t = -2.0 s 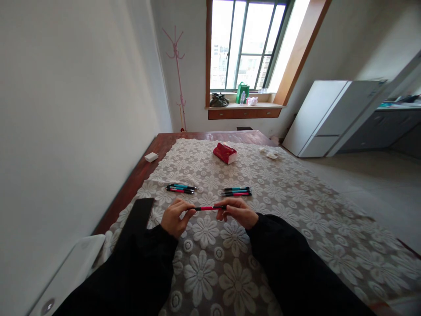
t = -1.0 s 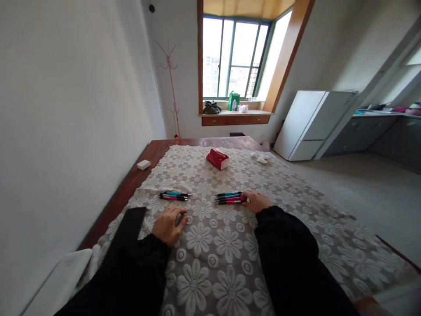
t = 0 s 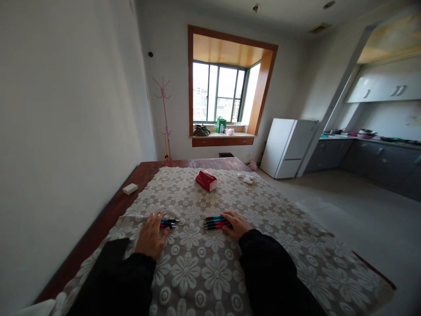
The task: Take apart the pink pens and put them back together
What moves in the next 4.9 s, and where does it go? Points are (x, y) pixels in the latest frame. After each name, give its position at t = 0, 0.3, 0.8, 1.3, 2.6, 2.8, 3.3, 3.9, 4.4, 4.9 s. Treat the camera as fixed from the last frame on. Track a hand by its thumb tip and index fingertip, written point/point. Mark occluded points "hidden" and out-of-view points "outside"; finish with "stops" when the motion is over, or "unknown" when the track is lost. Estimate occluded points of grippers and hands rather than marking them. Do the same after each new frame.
right hand: (224, 228)/(219, 215) (224, 228)/(218, 217) (221, 231)/(218, 213) (225, 231)/(221, 211) (242, 203)/(232, 200) (242, 204)/(231, 200) (242, 204)/(231, 202) (239, 203)/(229, 203) (219, 230)/(215, 217) (220, 229)/(216, 220)

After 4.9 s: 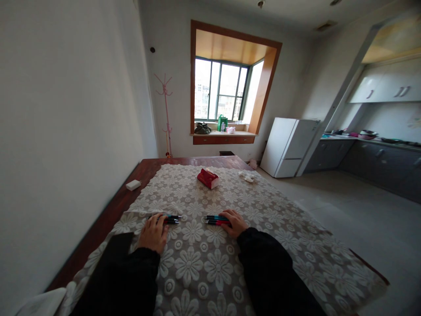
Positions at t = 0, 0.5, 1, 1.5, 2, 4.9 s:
pink pen barrel: hidden hidden hidden (184, 230) (198, 242) (198, 243)
black pen grip section: hidden hidden hidden (180, 218) (187, 242) (188, 245)
left hand: (165, 225)/(167, 217) (166, 225)/(168, 221) (166, 226)/(167, 221) (182, 226)/(183, 221) (191, 243)/(189, 245) unknown
right hand: (222, 224)/(217, 216) (221, 223)/(219, 210) (223, 219)/(219, 209) (206, 235)/(204, 226) (203, 246)/(203, 243) (199, 246)/(201, 243)

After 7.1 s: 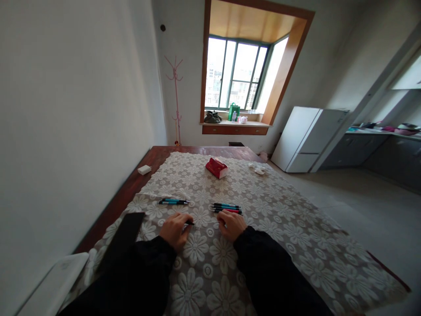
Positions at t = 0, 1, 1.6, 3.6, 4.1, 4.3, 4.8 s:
right hand: (222, 223)/(220, 223) (215, 230)/(218, 225) (208, 234)/(205, 234) (212, 236)/(209, 233) (208, 240)/(205, 233) (208, 241)/(205, 235) (214, 228)/(213, 229)

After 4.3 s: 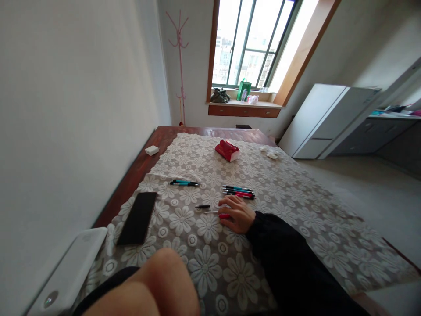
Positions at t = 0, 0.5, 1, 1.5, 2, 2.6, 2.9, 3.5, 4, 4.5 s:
black pen grip section: (203, 206) (202, 205) (201, 205) (199, 210) (200, 211) (201, 210) (200, 201) (200, 198) (202, 201) (204, 203)
thin white ink refill: (210, 212) (210, 212) (210, 212) (210, 212) (210, 212) (215, 210) (216, 201) stops
right hand: (221, 222)/(218, 215) (226, 209)/(226, 210) (233, 206)/(232, 207) (234, 206)/(233, 207) (231, 207)/(231, 208) (227, 209)/(227, 210) (229, 203)/(229, 204) (230, 202)/(229, 203) (230, 202)/(230, 204) (227, 204)/(227, 206)

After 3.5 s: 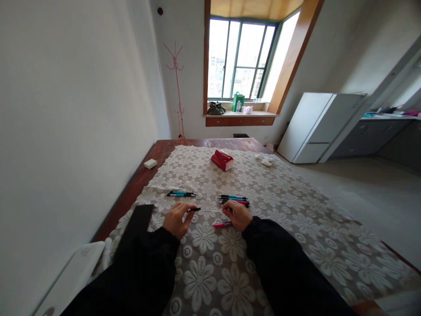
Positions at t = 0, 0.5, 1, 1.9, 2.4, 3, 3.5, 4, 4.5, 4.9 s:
black pen grip section: (195, 209) (197, 211) (199, 214) (203, 221) stops
thin white ink refill: (212, 210) (213, 211) (213, 213) (212, 221) (210, 221) hidden hidden hidden hidden hidden
left hand: (192, 212)/(197, 209) (194, 213)/(198, 211) (196, 216)/(201, 213) (203, 224)/(205, 222) (205, 226)/(205, 223) (205, 227)/(208, 222) (207, 227)/(206, 224) stops
right hand: (225, 211)/(224, 213) (225, 211)/(225, 213) (222, 213)/(222, 215) (217, 220)/(212, 222) (215, 222)/(210, 223) (215, 221)/(211, 223) (211, 225)/(209, 225) (211, 225)/(211, 228) stops

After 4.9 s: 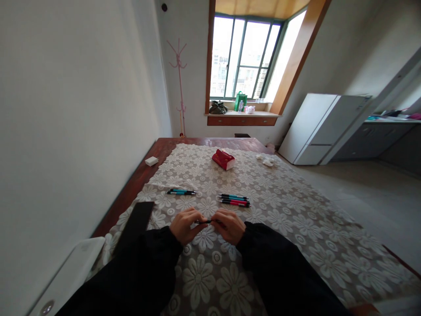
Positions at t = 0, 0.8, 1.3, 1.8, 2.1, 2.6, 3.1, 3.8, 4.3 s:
black pen grip section: (204, 221) (207, 219) (204, 214) (203, 214) (204, 216) (201, 212) stops
left hand: (206, 225)/(204, 225) (203, 222)/(203, 222) (198, 216)/(199, 216) (198, 216)/(199, 213) (200, 219)/(205, 216) (197, 216)/(202, 212) stops
right hand: (212, 223)/(212, 225) (215, 221)/(214, 223) (214, 218)/(212, 211) (219, 211)/(216, 214) (219, 213)/(215, 214) (218, 215)/(216, 217) (215, 224)/(215, 225) (222, 210)/(222, 210) (223, 209)/(222, 209)

